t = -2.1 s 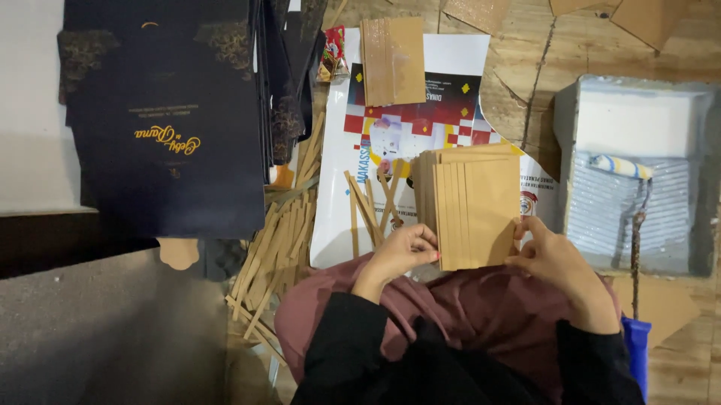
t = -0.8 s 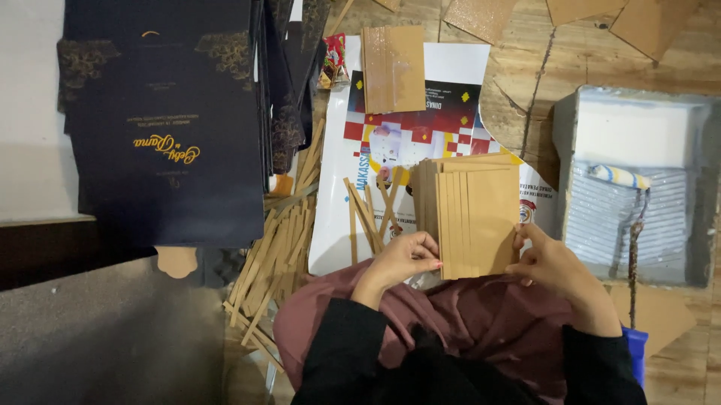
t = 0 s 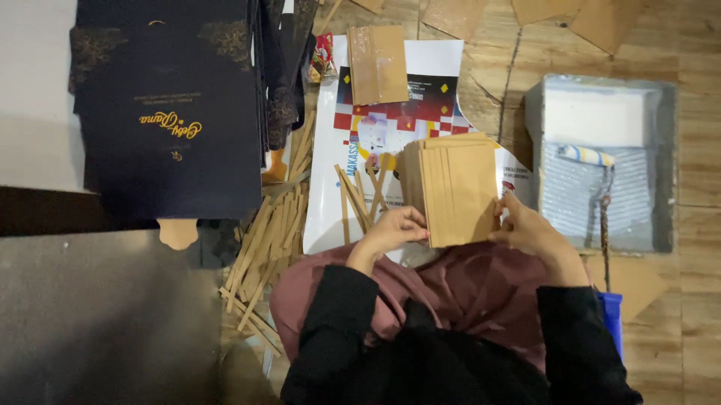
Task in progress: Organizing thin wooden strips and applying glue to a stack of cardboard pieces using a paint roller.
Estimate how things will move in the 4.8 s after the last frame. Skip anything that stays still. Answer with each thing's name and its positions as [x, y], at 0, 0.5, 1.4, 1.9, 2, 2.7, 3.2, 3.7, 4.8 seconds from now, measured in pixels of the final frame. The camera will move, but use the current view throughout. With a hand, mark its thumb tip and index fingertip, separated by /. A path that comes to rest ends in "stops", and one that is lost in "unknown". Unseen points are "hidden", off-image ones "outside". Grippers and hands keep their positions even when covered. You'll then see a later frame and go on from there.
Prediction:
tall stack of cardboard pieces: [453, 191] [453, 185] [447, 184] [452, 188] [452, 184] [430, 192] stops
thin fanned bunch of glossy cardboard pieces: [377, 64] [377, 64] [377, 64] [377, 64] [377, 64] [377, 64] [379, 63] [378, 57] [459, 195]
left hand: [429, 234]/[426, 224] [419, 226]/[423, 220] [432, 293]/[420, 290] [395, 205]/[396, 206] [390, 200]/[396, 203] [362, 187]/[373, 189] [361, 175]/[374, 174] [360, 172]/[374, 169] [407, 237]/[410, 234]
right hand: [489, 241]/[497, 218] [499, 237]/[503, 218] [476, 276]/[483, 277] [513, 172]/[485, 176] [504, 164]/[474, 173] [469, 82]/[459, 91] [408, 72]/[413, 72] [399, 69]/[407, 63] [496, 199]/[498, 188]

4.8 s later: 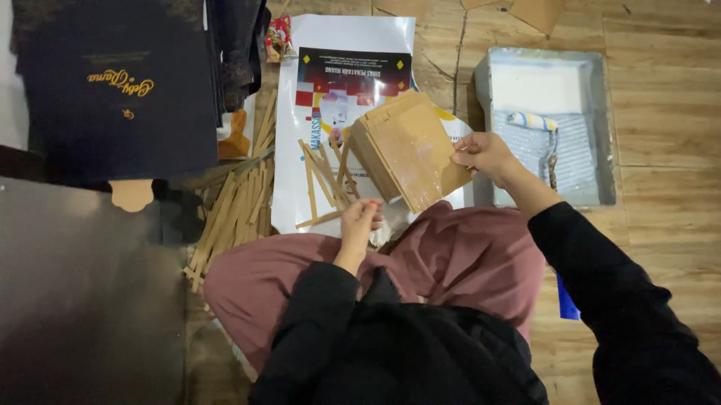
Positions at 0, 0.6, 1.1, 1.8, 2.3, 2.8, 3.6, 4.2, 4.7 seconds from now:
paint roller with blue handle: [552, 178] [552, 178] [552, 178] [550, 188] [579, 216] [522, 205] [479, 184] [490, 209] [508, 238]
left hand: [374, 204]/[378, 202] [402, 202]/[401, 201] [401, 193]/[397, 190] [398, 189]/[391, 184] [402, 199]/[386, 177] [409, 205]/[407, 208] [413, 207]/[407, 214] [412, 205]/[410, 211] [380, 194]/[385, 195]
right hand: [454, 159]/[456, 149] [457, 158]/[456, 147] [454, 147]/[452, 140] [554, 222]/[563, 218] [602, 258]/[592, 228] [570, 268]/[556, 233] [513, 241]/[496, 203] [530, 276]/[511, 235] [560, 311]/[535, 265]

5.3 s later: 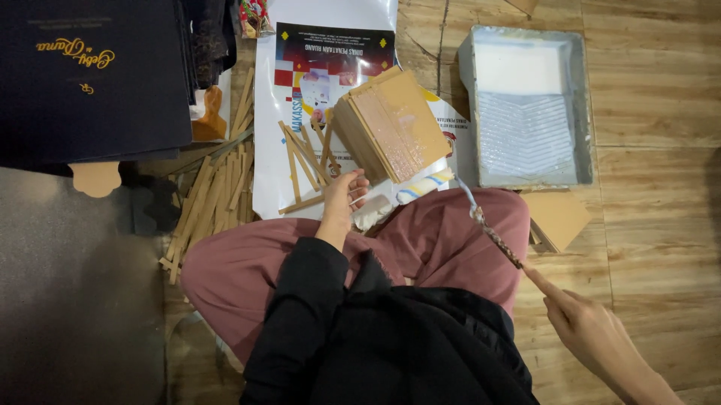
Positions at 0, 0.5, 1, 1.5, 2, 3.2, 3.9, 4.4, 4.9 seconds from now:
paint roller with blue handle: [499, 242] [491, 218] [459, 160] [534, 136] [546, 183] [543, 171] stops
thin fanned bunch of glossy cardboard pieces: [400, 127] [400, 127] [400, 127] [400, 127] [400, 127] [402, 126] [402, 131] [397, 130] [377, 133]
left hand: [355, 172]/[362, 171] [350, 173]/[358, 172] [353, 177]/[357, 175] [354, 179]/[360, 176] [368, 179]/[368, 177] [371, 174]/[367, 153] [368, 184]/[371, 168] [360, 176]/[361, 163] [344, 183]/[346, 167]
right hand: [553, 308]/[529, 265] [544, 281]/[523, 242] [497, 211]/[479, 182] [543, 173]/[550, 138] [562, 224]/[563, 208] [458, 149]/[454, 142] [441, 170]/[442, 159] [434, 172]/[434, 159] [426, 173]/[423, 162]

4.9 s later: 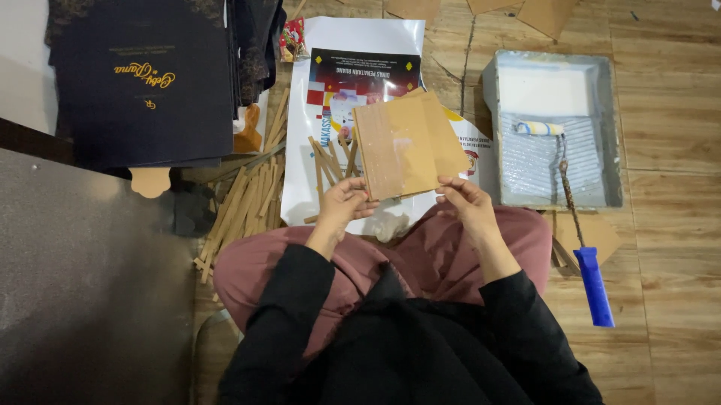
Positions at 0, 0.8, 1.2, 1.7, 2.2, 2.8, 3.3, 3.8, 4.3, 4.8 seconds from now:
tall stack of cardboard pieces: [434, 144] [434, 144] [434, 144] [434, 144] [434, 144] [434, 144] [434, 144] [415, 145] stops
thin fanned bunch of glossy cardboard pieces: [398, 150] [338, 117] [337, 98] [350, 43] stops
left hand: [365, 196]/[368, 182] [318, 169]/[318, 154] [315, 147]/[317, 135] [334, 85]/[334, 75] [329, 81]/[331, 71] [372, 153]/[371, 140] [405, 203]/[387, 159] [410, 204]/[389, 164] [405, 193]/[390, 156] [404, 188]/[383, 149]
right hand: [444, 189]/[442, 179] [503, 189]/[499, 181] [509, 198]/[505, 190] [503, 194]/[502, 187] [501, 191]/[496, 187] [497, 196]/[499, 194] [501, 199]/[502, 194] [475, 189]/[472, 184] [462, 173]/[463, 178] [474, 139]/[472, 136]

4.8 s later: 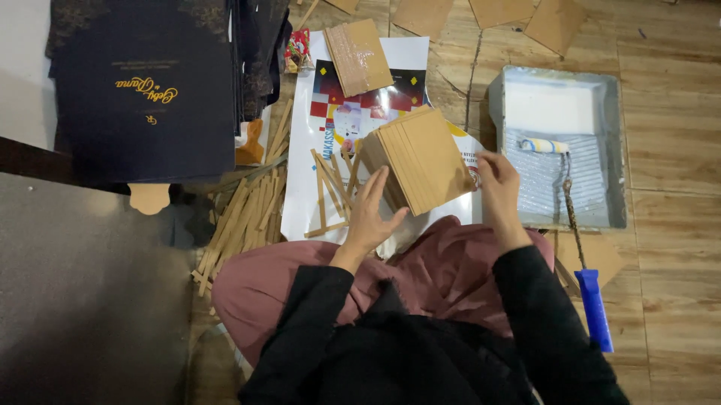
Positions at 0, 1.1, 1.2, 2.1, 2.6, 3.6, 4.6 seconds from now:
left hand: [407, 208]/[386, 167] [387, 169]/[368, 137] [378, 148]/[364, 122] [376, 113]/[388, 118] [382, 117]/[376, 110] [421, 207]/[382, 149] [418, 210]/[379, 147]
right hand: [479, 159]/[477, 156] [460, 163]/[467, 137] [455, 190]/[473, 144] [449, 196]/[461, 151] [449, 196]/[464, 150] [459, 189]/[464, 160] [466, 171]/[464, 153]

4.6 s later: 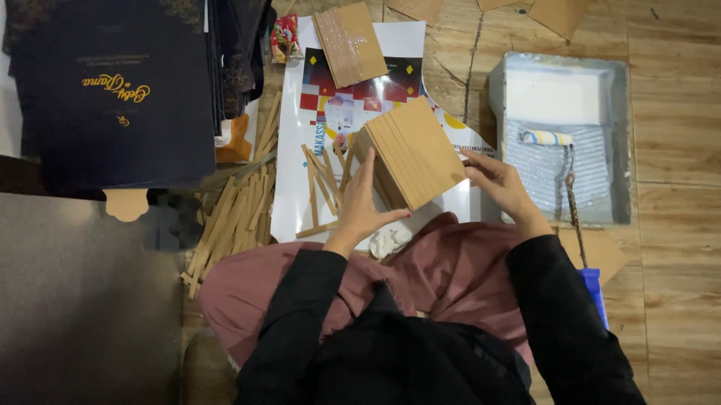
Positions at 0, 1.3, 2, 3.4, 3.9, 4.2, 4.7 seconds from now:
left hand: [412, 213]/[370, 147] [359, 133]/[354, 120] [352, 131]/[354, 136] [350, 150]/[346, 156] [361, 142]/[354, 138] [367, 142]/[354, 138] [365, 148]/[361, 147]
right hand: [463, 171]/[461, 150] [447, 136]/[428, 135] [435, 136]/[421, 135] [436, 127]/[423, 128] [436, 126]/[424, 124] [446, 130]/[432, 128] [445, 166]/[443, 156]

